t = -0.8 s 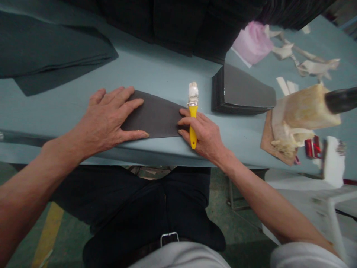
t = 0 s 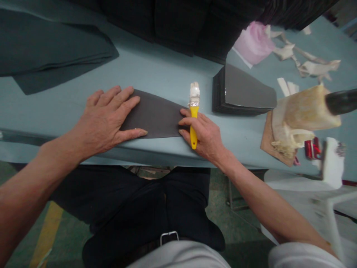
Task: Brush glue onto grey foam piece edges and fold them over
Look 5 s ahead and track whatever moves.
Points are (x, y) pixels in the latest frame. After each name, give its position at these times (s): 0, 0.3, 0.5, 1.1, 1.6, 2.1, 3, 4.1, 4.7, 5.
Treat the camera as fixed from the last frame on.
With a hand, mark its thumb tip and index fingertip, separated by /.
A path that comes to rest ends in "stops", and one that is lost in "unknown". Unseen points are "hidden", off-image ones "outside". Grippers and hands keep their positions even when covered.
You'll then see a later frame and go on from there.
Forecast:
yellow-handled glue brush: (194, 115) (194, 116) (194, 116) (195, 116) (194, 116) (195, 116) (194, 116) (185, 119) (187, 120) (189, 121)
dark tapered fabric piece: (51, 43) (51, 43) (51, 43) (51, 43) (51, 43) (51, 43) (51, 43) (51, 43) (44, 44) (53, 48)
left hand: (143, 131)/(137, 99) (144, 128)/(137, 97) (144, 130)/(137, 97) (144, 128)/(137, 97) (145, 132)/(137, 97) (144, 132)/(137, 98) (140, 129)/(135, 100) (91, 99)/(91, 91) (78, 47)/(61, 43) (59, 37)/(60, 45)

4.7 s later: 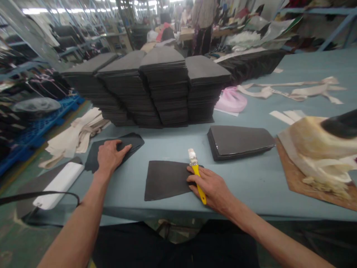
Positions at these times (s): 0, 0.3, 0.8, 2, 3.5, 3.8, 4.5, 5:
yellow-handled glue brush: (197, 174) (199, 175) (200, 172) (178, 162) (211, 171) stops
dark tapered fabric piece: (116, 150) (119, 150) (106, 161) (145, 182) (169, 183) (167, 183) stops
left hand: (129, 145)/(122, 144) (122, 144)/(122, 146) (107, 168)/(110, 167) (131, 190)/(134, 184) (145, 199)/(145, 190) stops
right hand: (192, 183)/(189, 182) (193, 184)/(190, 184) (190, 183)/(189, 181) (168, 169)/(172, 168) (200, 176)/(204, 175) (200, 176)/(203, 175) (200, 174)/(204, 173) (200, 173)/(204, 172)

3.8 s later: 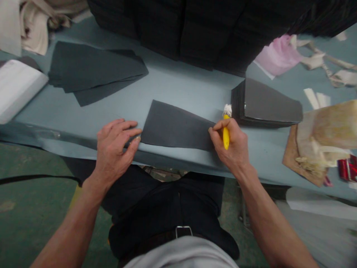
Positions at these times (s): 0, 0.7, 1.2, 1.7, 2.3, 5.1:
yellow-handled glue brush: (226, 128) (226, 126) (227, 126) (227, 125) (229, 124) (291, 153)
dark tapered fabric piece: (177, 127) (176, 126) (177, 126) (178, 126) (181, 126) (232, 120)
left hand: (137, 139)/(141, 133) (138, 139)/(142, 132) (138, 140)/(143, 132) (143, 133)/(149, 126) (163, 130)/(168, 126) unknown
right hand: (211, 131)/(215, 131) (211, 129)/(216, 129) (211, 128)/(217, 128) (212, 128)/(217, 128) (213, 127)/(218, 126) (275, 158)/(268, 154)

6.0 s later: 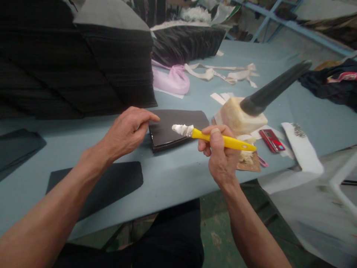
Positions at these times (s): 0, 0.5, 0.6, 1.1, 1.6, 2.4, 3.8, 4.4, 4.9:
yellow-handled glue brush: (212, 138) (202, 132) (196, 128) (186, 128) (185, 128) (185, 128) (214, 150) (201, 154) (186, 163)
left hand: (148, 122)/(158, 122) (152, 127)/(158, 125) (153, 128)/(159, 125) (168, 156)/(160, 127) (167, 190)/(164, 164) (149, 163)/(148, 167) (167, 129)/(172, 126) (167, 129)/(173, 126) (162, 126)/(174, 126)
right hand: (215, 129)/(203, 135) (200, 130)/(192, 126) (190, 129)/(184, 123) (180, 131)/(175, 123) (178, 133)/(173, 124) (179, 131)/(174, 123) (213, 142)/(204, 145) (193, 152)/(190, 150) (176, 159)/(171, 160)

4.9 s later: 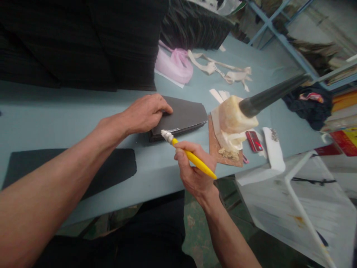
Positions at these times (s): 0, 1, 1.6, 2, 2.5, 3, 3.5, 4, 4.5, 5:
yellow-handled glue brush: (188, 154) (199, 149) (190, 155) (198, 148) (205, 147) (205, 145) (220, 139) (229, 135) (225, 133) (231, 128)
right hand: (178, 149)/(172, 150) (191, 144)/(186, 142) (180, 152)/(175, 150) (193, 144)/(186, 143) (199, 142)/(193, 141) (202, 139)/(195, 139) (213, 134)/(206, 134) (224, 129)/(217, 130) (219, 126)/(211, 128) (226, 121)/(220, 124)

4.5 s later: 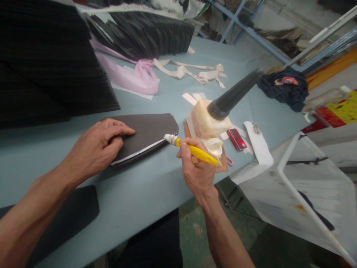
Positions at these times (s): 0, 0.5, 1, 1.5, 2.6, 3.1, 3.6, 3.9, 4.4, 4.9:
yellow-handled glue brush: (191, 150) (200, 141) (201, 141) (197, 145) (189, 93) (178, 81) (177, 85) (173, 85) (166, 85) (153, 85)
left hand: (122, 137)/(133, 135) (122, 137)/(134, 136) (123, 137)/(134, 135) (122, 136)/(134, 135) (129, 142)/(136, 135) stops
right hand: (183, 144)/(177, 146) (193, 134)/(189, 137) (191, 134)/(187, 137) (188, 140)/(184, 142) (175, 84)/(176, 100) (166, 76)/(175, 95) (165, 79)/(172, 95) (165, 79)/(169, 95) (153, 80)/(161, 96) (141, 79)/(150, 97)

